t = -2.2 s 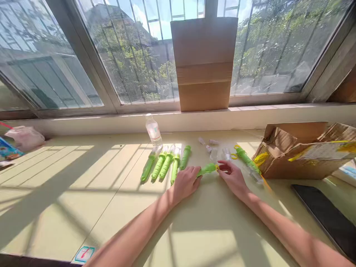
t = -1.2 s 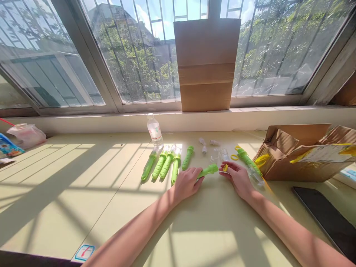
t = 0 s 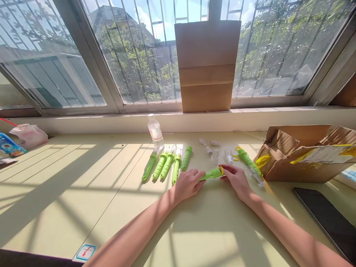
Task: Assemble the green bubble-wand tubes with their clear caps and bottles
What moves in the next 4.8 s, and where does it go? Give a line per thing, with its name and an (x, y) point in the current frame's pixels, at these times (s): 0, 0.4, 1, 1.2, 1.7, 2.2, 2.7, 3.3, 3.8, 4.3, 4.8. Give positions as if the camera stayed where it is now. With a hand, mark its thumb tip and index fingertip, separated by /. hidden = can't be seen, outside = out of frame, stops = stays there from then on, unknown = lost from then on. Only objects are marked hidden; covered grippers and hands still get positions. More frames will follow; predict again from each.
right hand: (221, 168)/(218, 166) (220, 168)/(217, 164) (220, 167)/(217, 163) (220, 167)/(217, 162) (219, 167)/(217, 165) (217, 170)/(218, 168) (215, 175)/(220, 171) stops

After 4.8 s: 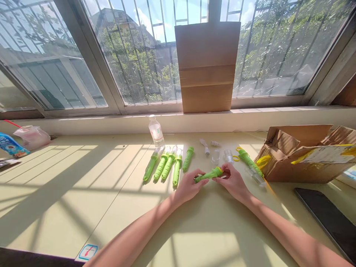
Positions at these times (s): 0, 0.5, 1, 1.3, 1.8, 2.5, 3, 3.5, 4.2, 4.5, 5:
left hand: (208, 179)/(207, 178) (209, 177)/(206, 177) (205, 181)/(206, 174) (204, 180)/(202, 175) (205, 181)/(202, 177) (206, 180)/(202, 182) stops

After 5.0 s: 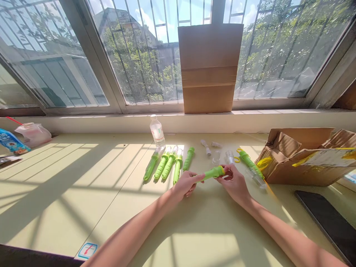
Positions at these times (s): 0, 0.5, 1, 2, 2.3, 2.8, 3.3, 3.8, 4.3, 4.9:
left hand: (206, 174)/(203, 184) (204, 179)/(203, 173) (205, 181)/(202, 178) (205, 177)/(200, 180) (205, 174)/(199, 179) (208, 178)/(202, 172) (205, 176)/(199, 178) (204, 174)/(198, 179) (203, 172)/(198, 180) (207, 181)/(198, 183)

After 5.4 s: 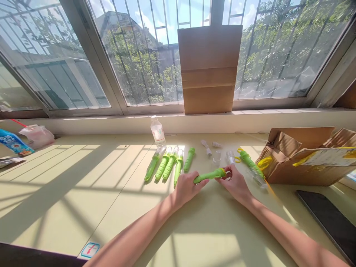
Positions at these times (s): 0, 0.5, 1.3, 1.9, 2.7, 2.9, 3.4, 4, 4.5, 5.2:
left hand: (206, 180)/(196, 185) (206, 177)/(194, 186) (206, 183)/(203, 179) (207, 183)/(202, 181) (207, 180)/(200, 183) (207, 179)/(199, 183) (207, 177)/(199, 183) (206, 177)/(197, 183) (207, 182)/(202, 181) (207, 179)/(202, 182)

